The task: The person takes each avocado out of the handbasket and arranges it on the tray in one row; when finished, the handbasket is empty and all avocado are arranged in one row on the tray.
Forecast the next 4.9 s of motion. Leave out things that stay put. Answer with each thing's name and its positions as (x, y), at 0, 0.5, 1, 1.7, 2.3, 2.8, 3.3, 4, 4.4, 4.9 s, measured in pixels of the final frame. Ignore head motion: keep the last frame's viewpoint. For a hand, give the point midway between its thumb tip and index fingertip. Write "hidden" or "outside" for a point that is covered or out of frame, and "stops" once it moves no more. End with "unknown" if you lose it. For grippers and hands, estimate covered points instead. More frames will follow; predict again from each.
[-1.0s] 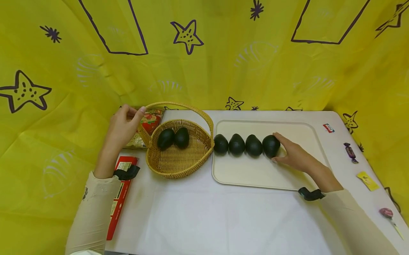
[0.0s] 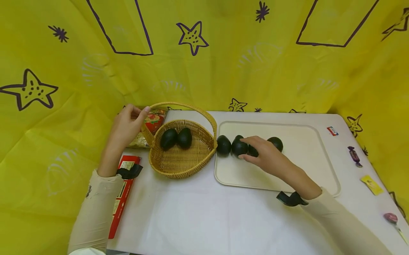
dark green avocado: (185, 138) (185, 138) (185, 138) (182, 139) (181, 140) (181, 139) (184, 137) (194, 148) (234, 147) (286, 139)
right hand: (244, 149) (201, 156) (179, 145) (185, 139) (186, 145) (186, 144) (188, 141) (199, 149) (239, 148) (292, 141)

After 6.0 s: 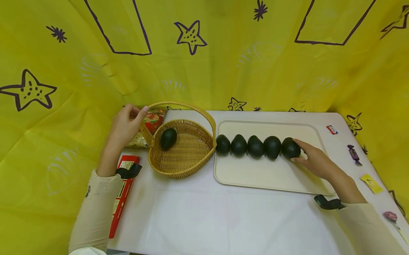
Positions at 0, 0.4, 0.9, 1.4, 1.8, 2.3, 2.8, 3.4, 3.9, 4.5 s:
right hand: (296, 149) (296, 150) (296, 150) (281, 146) (213, 156) (174, 146) (169, 137) (174, 138) (172, 143) (167, 147)

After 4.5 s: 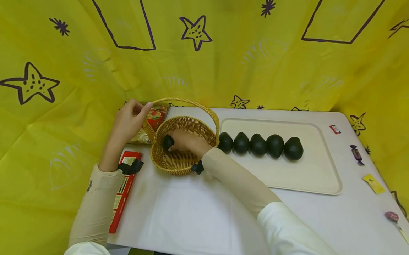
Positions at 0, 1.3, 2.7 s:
dark green avocado: (169, 142) (185, 147) (318, 145)
right hand: (169, 144) (189, 148) (324, 145)

